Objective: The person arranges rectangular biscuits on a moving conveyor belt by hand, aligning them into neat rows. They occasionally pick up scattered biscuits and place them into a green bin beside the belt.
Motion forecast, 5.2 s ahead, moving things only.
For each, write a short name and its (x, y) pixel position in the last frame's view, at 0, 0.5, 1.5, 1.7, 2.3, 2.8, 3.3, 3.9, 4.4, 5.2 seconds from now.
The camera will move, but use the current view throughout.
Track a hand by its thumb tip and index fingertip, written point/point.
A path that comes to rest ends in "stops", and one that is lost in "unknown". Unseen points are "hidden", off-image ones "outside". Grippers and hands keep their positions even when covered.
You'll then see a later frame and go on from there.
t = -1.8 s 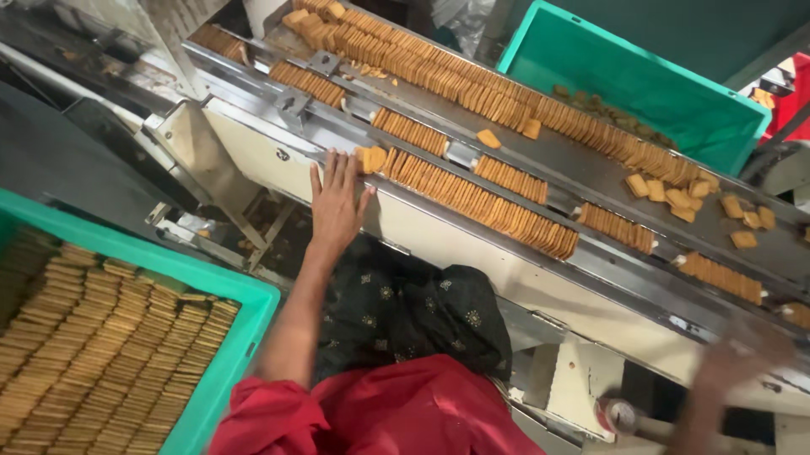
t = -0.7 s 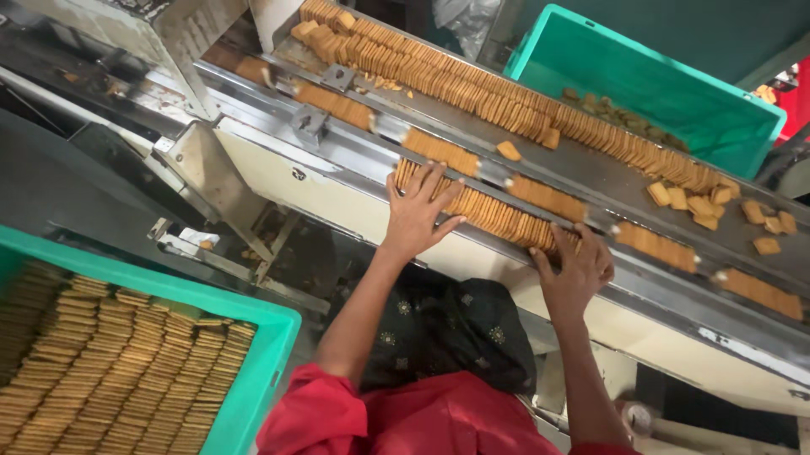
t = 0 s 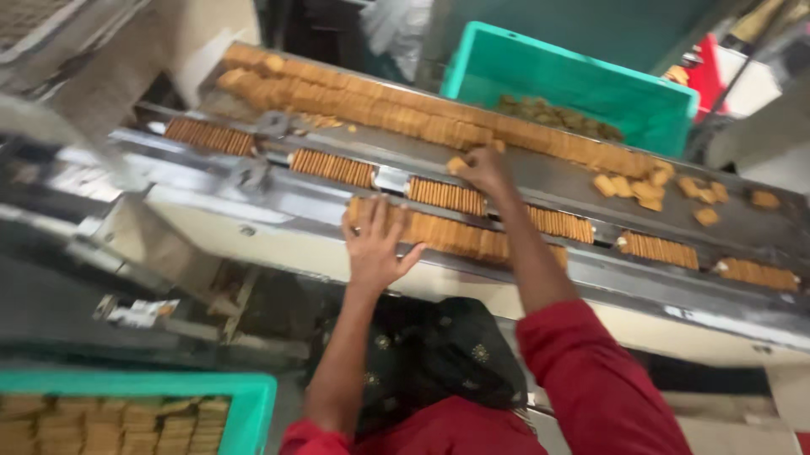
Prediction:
rectangular biscuit: (457, 166) (595, 174) hidden hidden hidden hidden hidden hidden hidden hidden
right hand: (455, 170)/(464, 162) (595, 172)/(601, 166) (566, 281)/(576, 260) (558, 281)/(570, 258) (533, 237)/(548, 213) (581, 232)/(584, 222) (650, 242)/(659, 236) (723, 261)/(747, 259) (630, 191)/(658, 170) (621, 176)/(622, 167)

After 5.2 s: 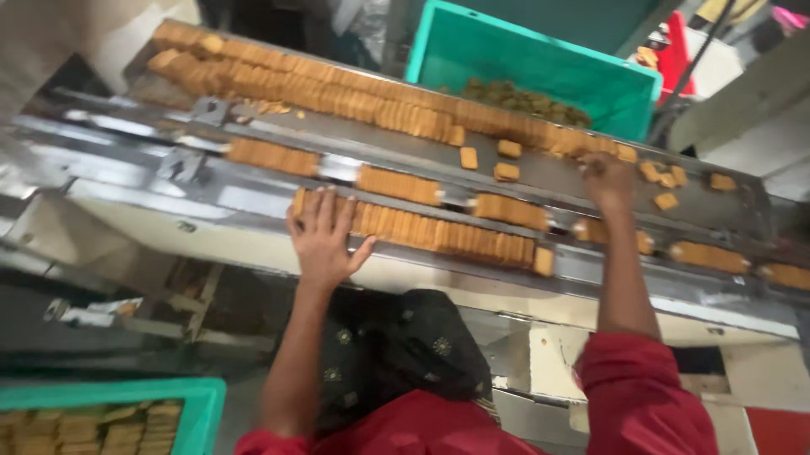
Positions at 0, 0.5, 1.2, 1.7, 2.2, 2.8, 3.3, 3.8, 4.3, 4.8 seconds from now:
long row of upright biscuits: (415, 230) (411, 229) (411, 232) (395, 221) stops
short stack of biscuits: hidden hidden (490, 249) (555, 215) (684, 258) (794, 278) outside hidden hidden hidden
handful of loose biscuits: hidden hidden hidden hidden hidden hidden hidden (629, 232) (762, 185) (685, 169)
left hand: (373, 236)/(350, 197) (369, 237)/(346, 198) (456, 256)/(461, 223) (523, 240)/(536, 223) (599, 277)/(612, 251) (557, 293)/(569, 275) (567, 293)/(579, 266) (588, 237)/(593, 223) (732, 195)/(732, 154) (635, 316)/(657, 304)
right hand: (581, 167)/(582, 158) (510, 183)/(512, 175) (484, 269)/(502, 235) (554, 242)/(569, 210) (696, 263)/(701, 244) (789, 273)/(796, 268) (768, 264)/(781, 256) (628, 219)/(655, 200) (762, 182)/(778, 173) (707, 283)/(717, 273)

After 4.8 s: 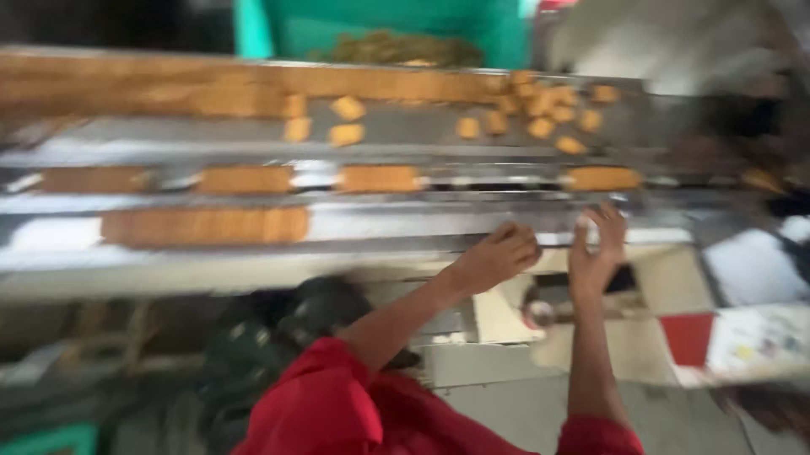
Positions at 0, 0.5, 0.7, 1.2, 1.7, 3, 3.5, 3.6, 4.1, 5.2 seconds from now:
long row of upright biscuits: (205, 226) (205, 226) (186, 209) (205, 208) (206, 205) (226, 202) (227, 199) (228, 200) (221, 201) (235, 209)
left hand: (520, 266)/(539, 249) (348, 222)/(329, 169) (190, 237)/(135, 191) (178, 233)/(127, 192) (199, 225)/(169, 191) (203, 226)/(186, 193) (202, 223)/(187, 190) (204, 222)/(188, 188) (214, 224)/(164, 185) (218, 226)/(178, 190)
right hand: (579, 220)/(586, 208) (438, 169)/(442, 144) (325, 206)/(324, 185) (258, 231)/(264, 189) (228, 237)/(237, 196) (226, 220)/(239, 190) (226, 218)/(238, 188) (225, 218)/(238, 187) (233, 221)/(241, 189) (350, 136)/(369, 128)

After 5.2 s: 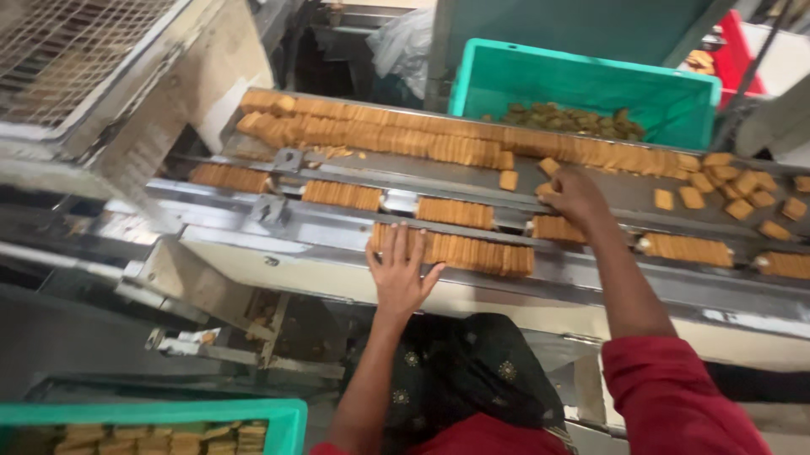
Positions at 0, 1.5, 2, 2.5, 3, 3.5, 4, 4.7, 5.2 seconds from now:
long row of upright biscuits: (452, 252) (460, 250) (468, 244) stops
left hand: (444, 264)/(422, 231) (445, 261)/(423, 229) (444, 260)/(424, 228) (446, 261)/(428, 226) (449, 263)/(436, 233) (451, 264)/(434, 234) (455, 263)/(436, 232) stops
right hand: (542, 198)/(560, 192) (545, 246)/(562, 247) (548, 248)/(560, 253) (547, 252)/(561, 242) (534, 275)/(549, 258) (547, 275)/(569, 249) (640, 245)/(639, 236) (615, 194)/(649, 174) (765, 227)/(791, 221)

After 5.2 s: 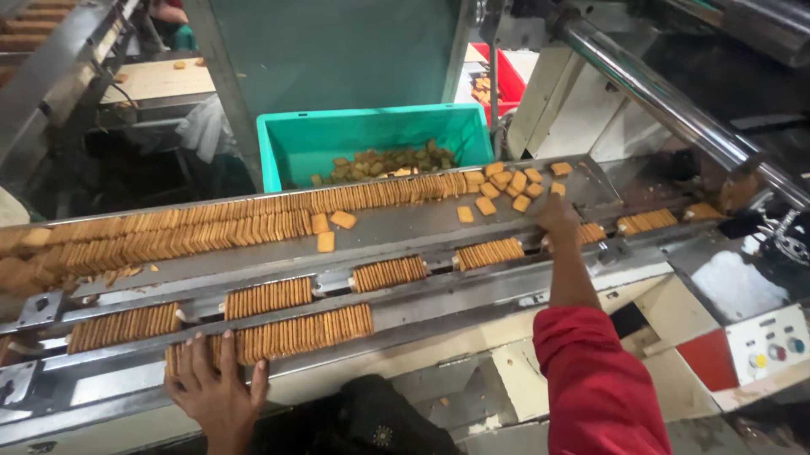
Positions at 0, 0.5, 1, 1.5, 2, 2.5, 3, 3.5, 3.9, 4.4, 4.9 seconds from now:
left hand: (261, 356)/(227, 331) (260, 353)/(227, 331) (253, 357)/(221, 333) (250, 359)/(212, 335) stops
right hand: (535, 206)/(550, 196) (512, 194)/(527, 181) (460, 198)/(482, 182) (333, 218)/(337, 178) (400, 282)/(430, 267) (376, 331)/(396, 304) (357, 340)/(360, 311) (328, 287)/(328, 270) (327, 249)/(334, 238) (458, 197)/(468, 194) (493, 163)/(504, 145)

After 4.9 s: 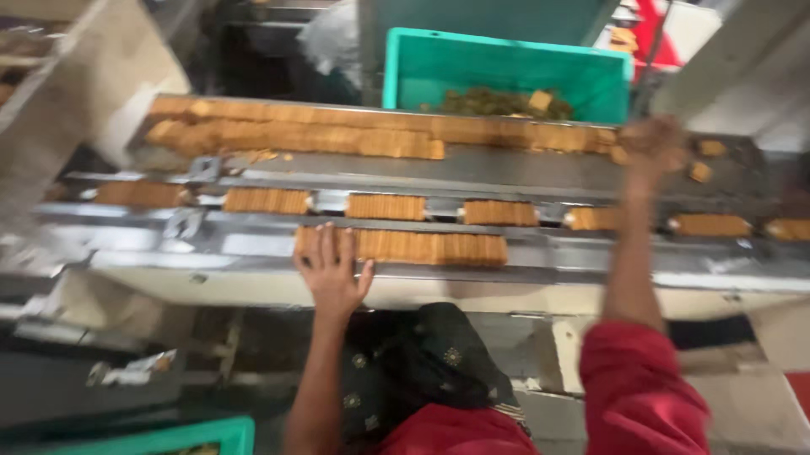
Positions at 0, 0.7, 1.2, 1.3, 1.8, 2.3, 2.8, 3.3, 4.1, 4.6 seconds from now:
long row of upright biscuits: (401, 246) (403, 253) (399, 252) (395, 250) (388, 255) (391, 251) (386, 250) (385, 252) (375, 254) (372, 254)
handful of loose biscuits: hidden hidden hidden hidden hidden hidden hidden (268, 205) (465, 219) (570, 172)
left hand: (370, 258)/(349, 229) (364, 266)/(342, 238) (363, 263)/(341, 233) (362, 261)/(339, 231) (369, 271)/(351, 233) (367, 272)/(358, 242) (359, 271)/(353, 244) (355, 268)/(346, 243) (335, 258)/(319, 230) (334, 258)/(321, 231)
right hand: (642, 136)/(665, 118) (605, 181)/(618, 162) (636, 257)/(652, 237) (573, 266)/(585, 243) (414, 272)/(425, 243) (419, 269)/(430, 244) (426, 268)/(435, 241) (394, 246)/(401, 225) (450, 224)/(494, 177) (562, 187)/(582, 156)

